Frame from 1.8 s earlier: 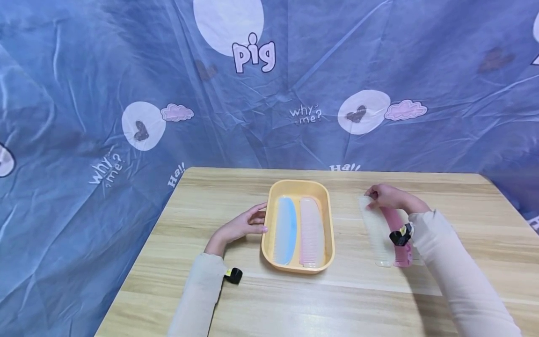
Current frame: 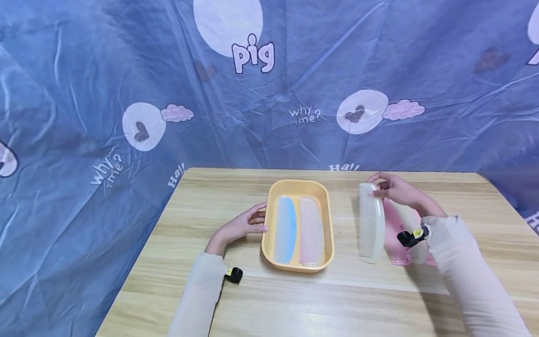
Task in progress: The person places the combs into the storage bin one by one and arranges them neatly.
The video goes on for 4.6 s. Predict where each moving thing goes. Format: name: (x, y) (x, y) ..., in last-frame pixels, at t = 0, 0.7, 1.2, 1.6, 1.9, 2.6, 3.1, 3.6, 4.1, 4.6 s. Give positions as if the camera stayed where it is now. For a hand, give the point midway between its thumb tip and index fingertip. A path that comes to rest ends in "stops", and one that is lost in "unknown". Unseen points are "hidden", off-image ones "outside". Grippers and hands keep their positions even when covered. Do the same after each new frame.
translucent white comb: (371, 222) (361, 216) (335, 210) (308, 213) (296, 216) (287, 223) (287, 223) (285, 225) stops
right hand: (377, 190) (367, 180) (347, 175) (322, 178) (309, 182) (298, 189) (299, 194) (296, 196) (297, 191) (310, 181)

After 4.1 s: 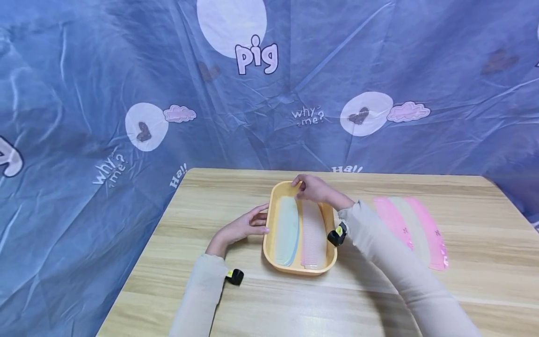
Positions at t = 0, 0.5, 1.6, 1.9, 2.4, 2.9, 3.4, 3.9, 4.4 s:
pink comb: (397, 226) (397, 226) (397, 226) (397, 226) (397, 226) (409, 234) stops
right hand: (300, 193) (313, 183) (384, 191) (389, 194) (391, 200) (392, 205) (393, 206) (398, 205) (397, 199)

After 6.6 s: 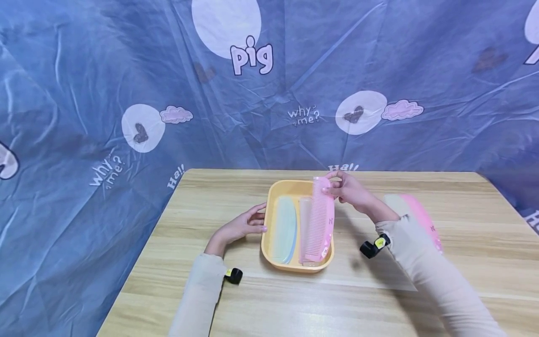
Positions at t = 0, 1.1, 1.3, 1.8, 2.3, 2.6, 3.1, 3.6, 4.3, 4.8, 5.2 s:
pink comb: (321, 220) (315, 226) (315, 225) (313, 229) stops
translucent white comb: (398, 207) (398, 207) (398, 207) (398, 207) (398, 207) (398, 207) (398, 207) (398, 207) (409, 227) stops
right hand: (330, 187) (321, 195) (322, 195) (324, 195) (336, 189) (347, 187) (381, 187) (401, 189) (402, 200) stops

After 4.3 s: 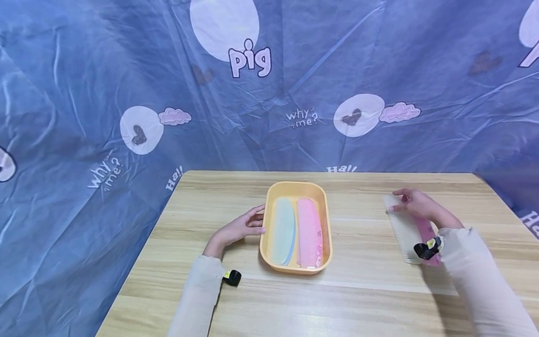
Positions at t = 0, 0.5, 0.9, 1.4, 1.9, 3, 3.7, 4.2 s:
translucent white comb: (405, 229) (404, 229) (403, 229) (404, 231) (407, 230) (372, 212) (334, 208) (305, 215)
right hand: (400, 202) (400, 203) (400, 204) (400, 205) (401, 201) (386, 182) (347, 175) (318, 181)

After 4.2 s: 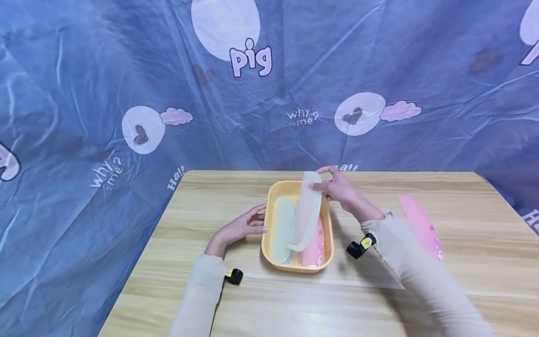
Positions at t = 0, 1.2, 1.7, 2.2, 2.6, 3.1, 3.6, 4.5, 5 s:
translucent white comb: (307, 213) (286, 225) (286, 226) (287, 230) stops
right hand: (320, 180) (298, 196) (297, 199) (296, 196) (300, 188) (327, 178) (362, 174) (408, 185) (421, 194)

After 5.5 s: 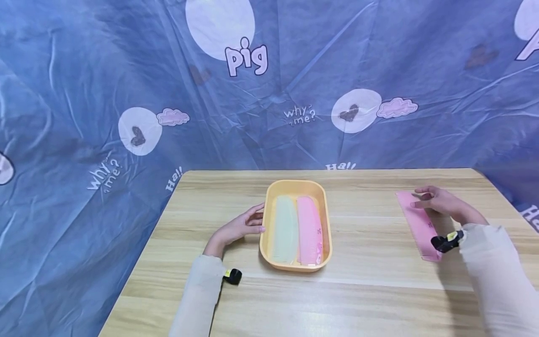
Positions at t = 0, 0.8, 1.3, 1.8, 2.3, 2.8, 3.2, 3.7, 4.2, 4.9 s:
pink comb: (420, 226) (421, 219) (430, 217) (428, 218) (422, 206) (402, 184) (377, 183) (347, 190) (327, 203) (318, 218)
right hand: (424, 200) (417, 199) (417, 201) (419, 198) (417, 188) (404, 172) (379, 168) (352, 170) (331, 180) (322, 193)

